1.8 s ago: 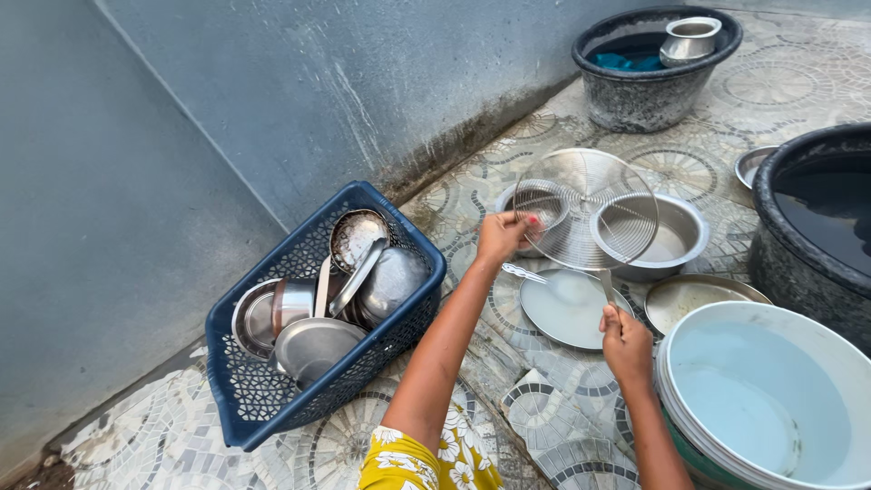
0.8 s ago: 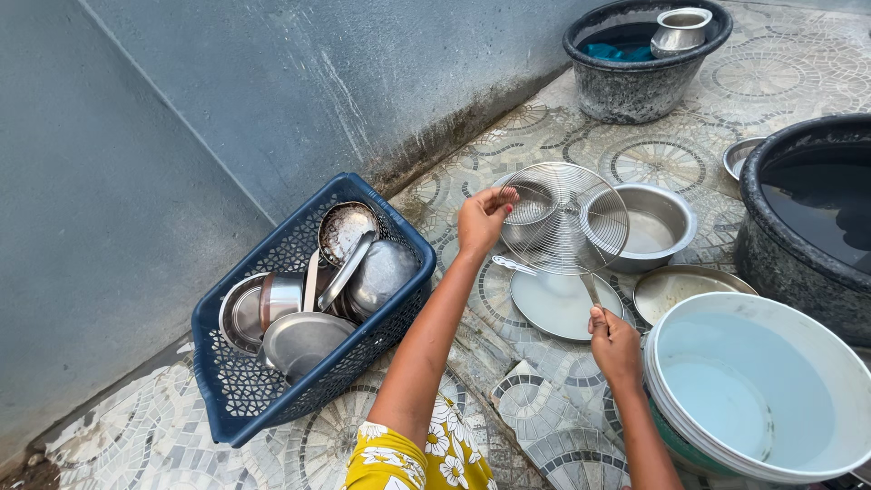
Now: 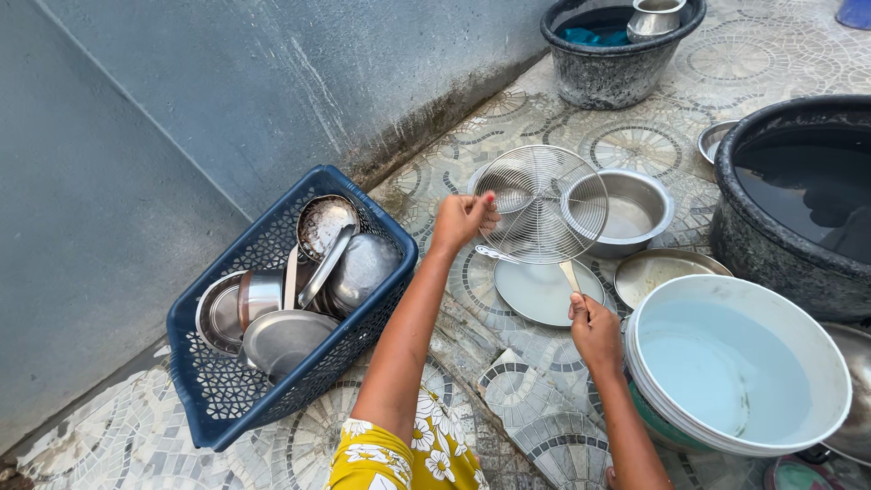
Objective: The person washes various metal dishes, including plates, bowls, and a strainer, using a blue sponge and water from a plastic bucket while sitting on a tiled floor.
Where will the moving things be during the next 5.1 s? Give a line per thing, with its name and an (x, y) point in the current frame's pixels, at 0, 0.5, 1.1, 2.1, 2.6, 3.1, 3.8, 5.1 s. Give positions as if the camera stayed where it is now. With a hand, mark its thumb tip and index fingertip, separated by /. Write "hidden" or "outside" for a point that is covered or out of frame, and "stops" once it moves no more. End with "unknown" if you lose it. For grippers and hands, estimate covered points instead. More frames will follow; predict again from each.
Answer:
wire strainer with pink handle: (542, 207) (532, 214) (525, 214) (529, 207) (526, 210) (529, 206) (531, 200) (558, 229)
left hand: (490, 190)/(490, 212) (492, 204)/(493, 208) (478, 197)/(479, 192) (485, 199)/(483, 198) (480, 191)/(477, 192) (486, 197)/(483, 186) (486, 212)/(498, 220) (488, 203)/(502, 214)
right hand: (573, 294)/(573, 316) (572, 296)/(570, 313) (580, 294)/(578, 310) (576, 294)/(575, 305) (571, 296)/(571, 307) (578, 294)/(579, 305) (574, 290)/(573, 299) (554, 310)/(544, 317)

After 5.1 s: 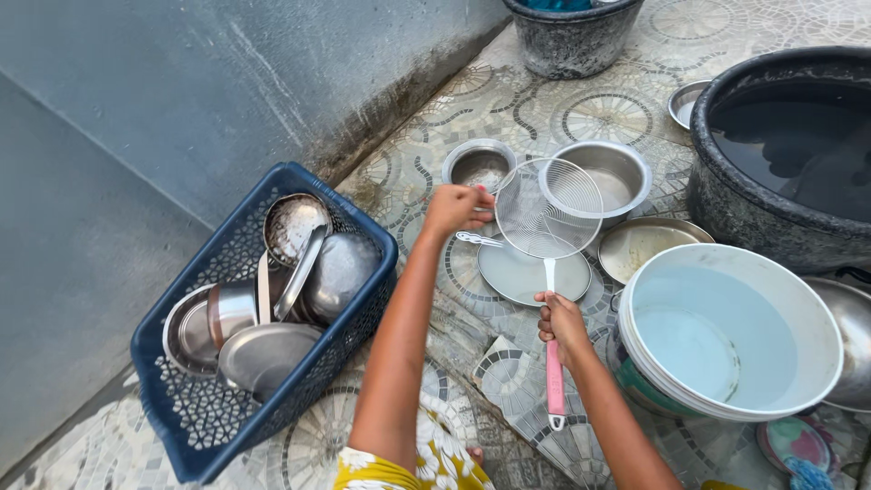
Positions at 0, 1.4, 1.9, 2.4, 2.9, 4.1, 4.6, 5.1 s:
wire strainer with pink handle: (548, 210) (525, 255) (537, 250) (547, 243) stops
blue sponge: (808, 475) (808, 475) (808, 475) (808, 475) hidden (805, 451) (793, 424) (790, 440)
left hand: (474, 187)/(489, 197) (509, 215)/(504, 228) (517, 216)/(512, 238) (552, 225)/(562, 235) (552, 211)/(541, 220) (761, 360)/(759, 333) (664, 270)/(659, 226) (658, 296)/(658, 273)
right hand: (548, 293)/(538, 301) (540, 317)/(528, 319) (580, 262)/(571, 261) (711, 265)/(694, 259) (576, 217)/(564, 205) (786, 462)/(789, 440) (788, 436)/(786, 426) (766, 454)/(779, 428)

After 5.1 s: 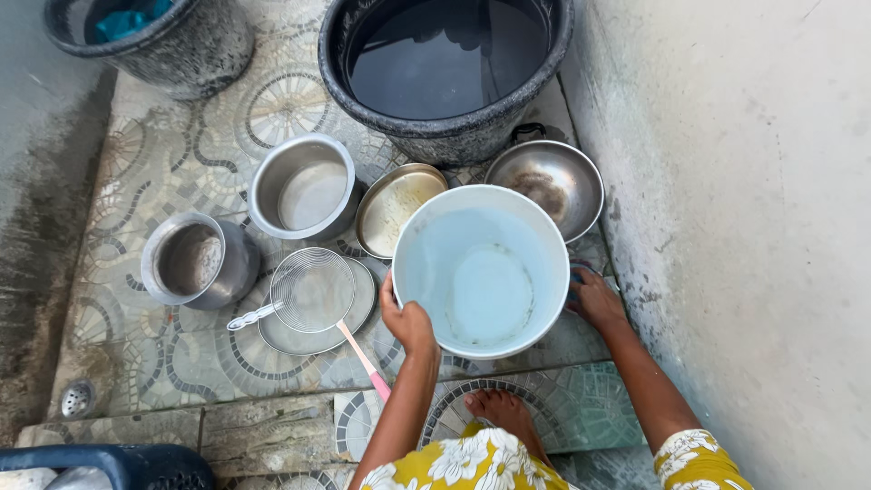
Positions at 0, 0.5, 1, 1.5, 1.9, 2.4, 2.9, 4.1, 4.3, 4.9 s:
white plastic bucket: (480, 272) (474, 277) (469, 277) (477, 273) (472, 273) (478, 276) (492, 277) (549, 185) (542, 188) (542, 188)
steel wok with black handles: (546, 191) (546, 191) (546, 191) (546, 191) (550, 179) (584, 142) (409, 127) (308, 168) (298, 173) (301, 175)
stained steel plate: (397, 208) (397, 208) (397, 208) (397, 208) (397, 208) (397, 208) (397, 208) (397, 208) (397, 208) (393, 226)
blue sponge: (570, 291) (576, 305) (570, 313) (581, 313) stops
round pink and green soap dish: (577, 279) (588, 298) (580, 311) (587, 306) stops
left hand: (407, 288)/(392, 266) (416, 332)/(396, 305) (416, 328)/(391, 307) (410, 314)/(387, 270) (396, 306)/(384, 256) (404, 321)/(385, 272) (433, 337)/(381, 294) (441, 194)/(430, 180) (410, 223)/(400, 218) (340, 311)/(335, 301)
right hand: (570, 306)/(564, 280) (567, 310)/(578, 294) (569, 339)/(564, 314) (537, 221)/(531, 230) (572, 185)/(561, 197) (628, 165)/(602, 170) (504, 147)/(474, 152) (313, 204)/(311, 213) (329, 228)/(338, 235) (402, 272)/(399, 271)

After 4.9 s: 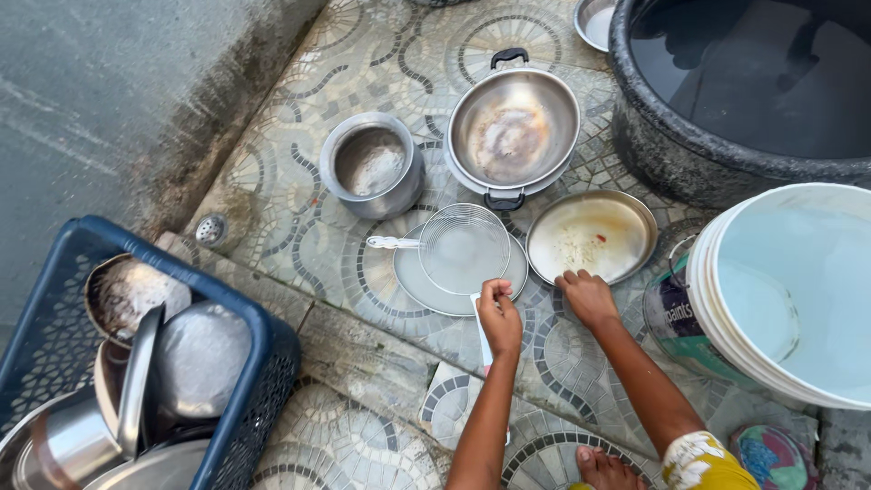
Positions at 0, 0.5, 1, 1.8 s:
stained steel plate: (592, 238) (577, 314) (579, 398) (585, 331)
left hand: (503, 298)/(506, 286) (541, 394)/(548, 357) (564, 393)/(566, 392) (592, 280)/(595, 286)
right hand: (571, 290)/(566, 287) (569, 376)/(560, 365) (584, 388)/(581, 380) (629, 310)/(604, 305)

